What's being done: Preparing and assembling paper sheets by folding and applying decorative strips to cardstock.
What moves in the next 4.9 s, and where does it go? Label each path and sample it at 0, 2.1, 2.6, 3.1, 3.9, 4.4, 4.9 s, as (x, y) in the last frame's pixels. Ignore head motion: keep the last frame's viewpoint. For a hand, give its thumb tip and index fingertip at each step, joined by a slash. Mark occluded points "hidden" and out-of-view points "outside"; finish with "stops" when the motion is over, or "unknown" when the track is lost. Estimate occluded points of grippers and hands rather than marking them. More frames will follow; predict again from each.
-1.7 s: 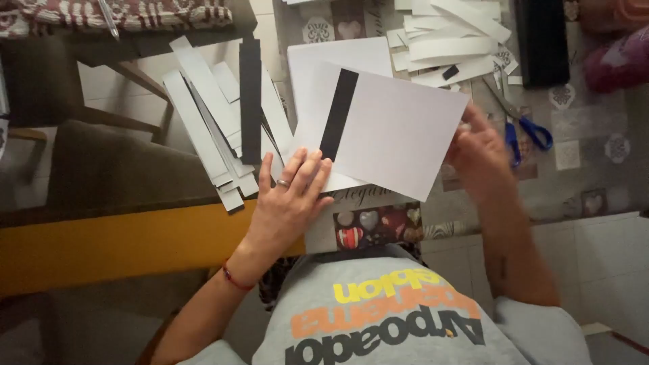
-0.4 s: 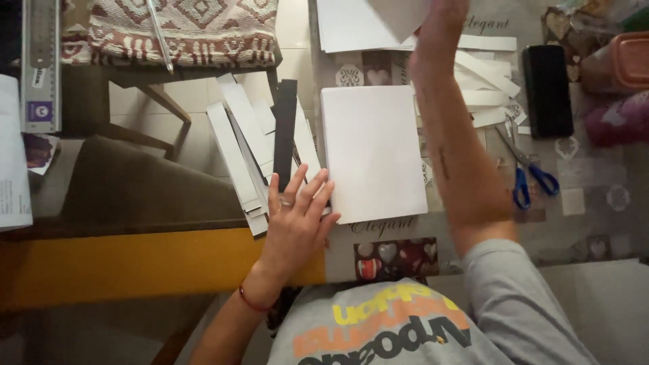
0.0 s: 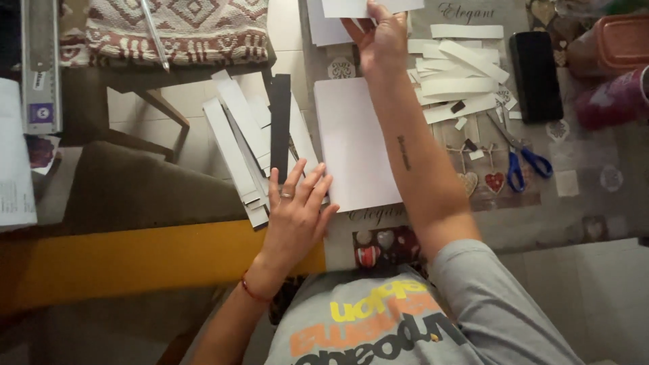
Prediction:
white sheet with black stripe: (367, 7) hidden hidden (377, 33) stops
black adhesive strip: (280, 128) (280, 128) (280, 128) (280, 128) (284, 129) (374, 139) (381, 106)
left hand: (337, 204)/(330, 179) (341, 207)/(332, 179) (339, 205)/(330, 176) (318, 190)/(303, 168) (314, 192)/(295, 164) (335, 140)/(327, 118) (326, 94)/(340, 83)

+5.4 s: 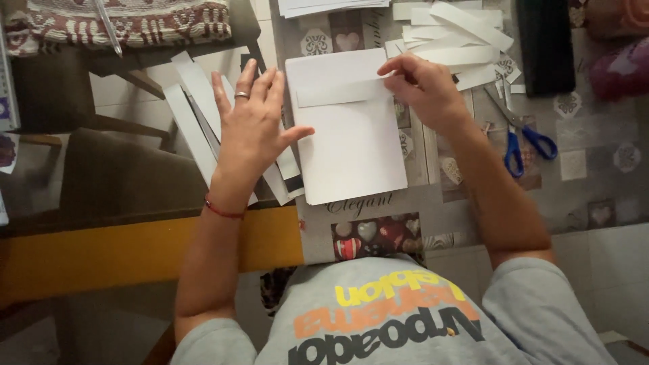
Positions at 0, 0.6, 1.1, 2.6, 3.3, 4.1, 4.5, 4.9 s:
black adhesive strip: (342, 91) (341, 94) (341, 93) (342, 91) (347, 90) (347, 92) (405, 97) (434, 90)
left hand: (313, 130)/(278, 70) (314, 128)/(291, 83) (314, 126)/(284, 85) (317, 125)/(284, 81) (316, 128)/(306, 106) (314, 127)/(309, 103) (390, 97)/(388, 84) (418, 86)/(407, 90)
right hand: (389, 80)/(381, 77) (383, 92)/(382, 76) (385, 93)/(393, 62) (396, 79)/(393, 59) (398, 79)/(397, 56) (392, 81)/(398, 49) (429, 91)/(445, 50) (514, 160)/(544, 133)

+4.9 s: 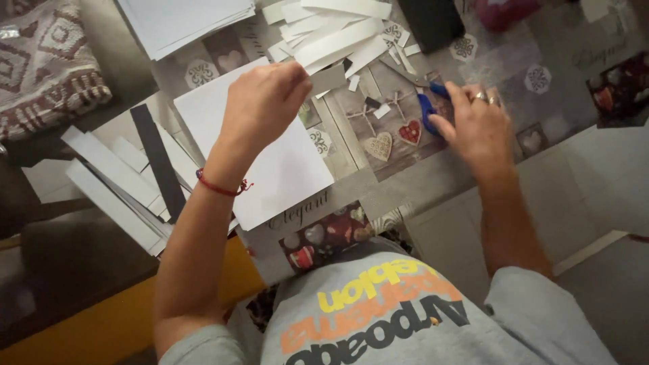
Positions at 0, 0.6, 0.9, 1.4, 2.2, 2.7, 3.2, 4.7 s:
black adhesive strip: (316, 83) (334, 85) (342, 80) (352, 80) (354, 78) (359, 78) (350, 72) (210, 74)
blue-handled scissors: (424, 89) (441, 119) (427, 118) (381, 118) (381, 117) (385, 116) (408, 98) (382, 116)
left hand: (303, 84)/(297, 91) (323, 83)/(320, 91) (333, 78)/(326, 89) (347, 77)/(342, 85) (347, 75)/(342, 84) (353, 73)/(345, 83) (340, 70)/(335, 82) (254, 124)/(208, 69)
right hand: (434, 118)/(452, 83) (453, 138)/(462, 120) (421, 149)/(424, 124) (376, 153)/(370, 142) (371, 149)/(374, 144) (372, 145)/(375, 145) (387, 130)/(400, 117) (215, 86)/(206, 69)

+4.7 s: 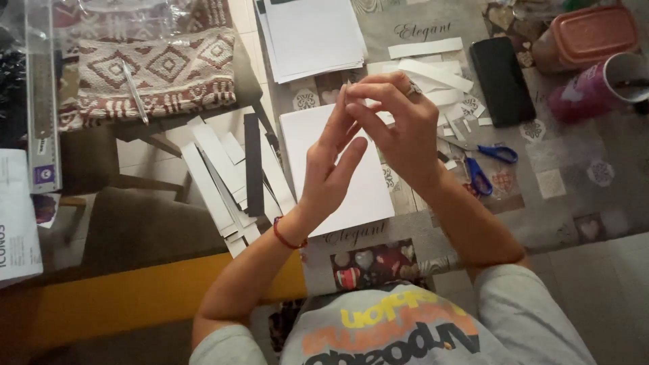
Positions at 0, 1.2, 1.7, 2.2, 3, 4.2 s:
left hand: (363, 138)/(346, 89) (376, 151)/(346, 94) (378, 152)/(348, 95) (381, 154)/(348, 95) (380, 155)/(347, 94) (367, 140)/(346, 101)
right hand: (348, 102)/(349, 89) (352, 104)/(351, 96) (355, 102)/(352, 95) (355, 103)/(352, 92) (353, 102)/(352, 92) (357, 103)/(359, 108)

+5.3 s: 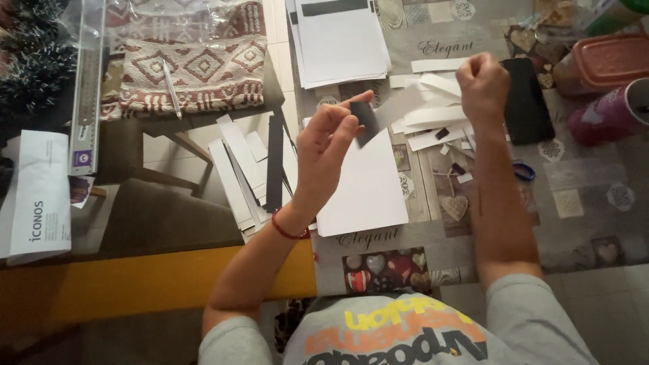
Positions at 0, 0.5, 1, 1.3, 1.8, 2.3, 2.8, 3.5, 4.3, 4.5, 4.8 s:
black adhesive strip: (365, 122) (370, 114) (356, 118) (363, 108) (335, 105) (342, 125) (356, 120) (363, 177) (352, 138) (355, 134) (357, 132)
white backing paper strip: (408, 101) (407, 105) (443, 91) (444, 93) (435, 88) stops
left hand: (352, 119)/(354, 130) (354, 120)/(357, 129) (338, 122)/(341, 131) (332, 117)/(333, 129) (301, 124)/(301, 136) (300, 129)/(316, 131) (305, 142)/(301, 140) (303, 157)/(332, 154) (322, 152)/(320, 136) (317, 140)/(315, 136) (317, 132)/(313, 136)
right hand: (464, 67)/(460, 71) (407, 105)/(396, 93) (440, 89)/(462, 82) (418, 96)/(441, 64) (368, 140)/(378, 111) (382, 129)/(381, 123) (395, 138)/(390, 126) (399, 154)/(393, 154) (397, 133)/(389, 123) (398, 130)/(393, 117) (395, 120)/(396, 122)

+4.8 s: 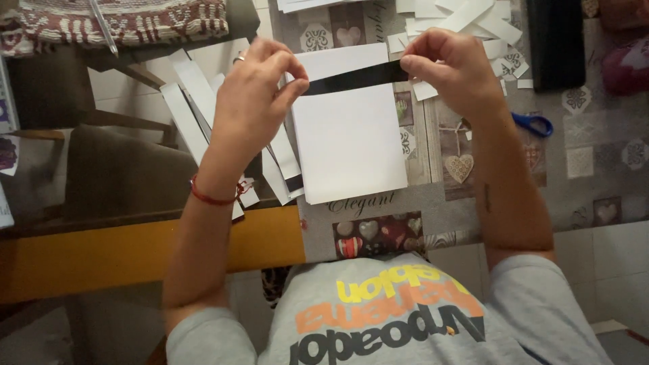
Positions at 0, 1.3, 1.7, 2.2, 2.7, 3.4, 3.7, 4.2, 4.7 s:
black adhesive strip: (354, 78) (353, 97) (364, 148) (359, 95) (351, 74) (339, 88) stops
left hand: (303, 78)/(297, 83) (342, 132)/(341, 75) (342, 133)/(346, 68) (299, 90)/(319, 83) (292, 76)/(291, 78) (291, 85)/(280, 71) stops
right hand: (403, 62)/(403, 63) (392, 89)/(395, 91) (388, 132)/(394, 141) (425, 91)/(433, 93) (409, 54)/(410, 56) (383, 72)/(390, 78) (383, 68)/(391, 75) stops

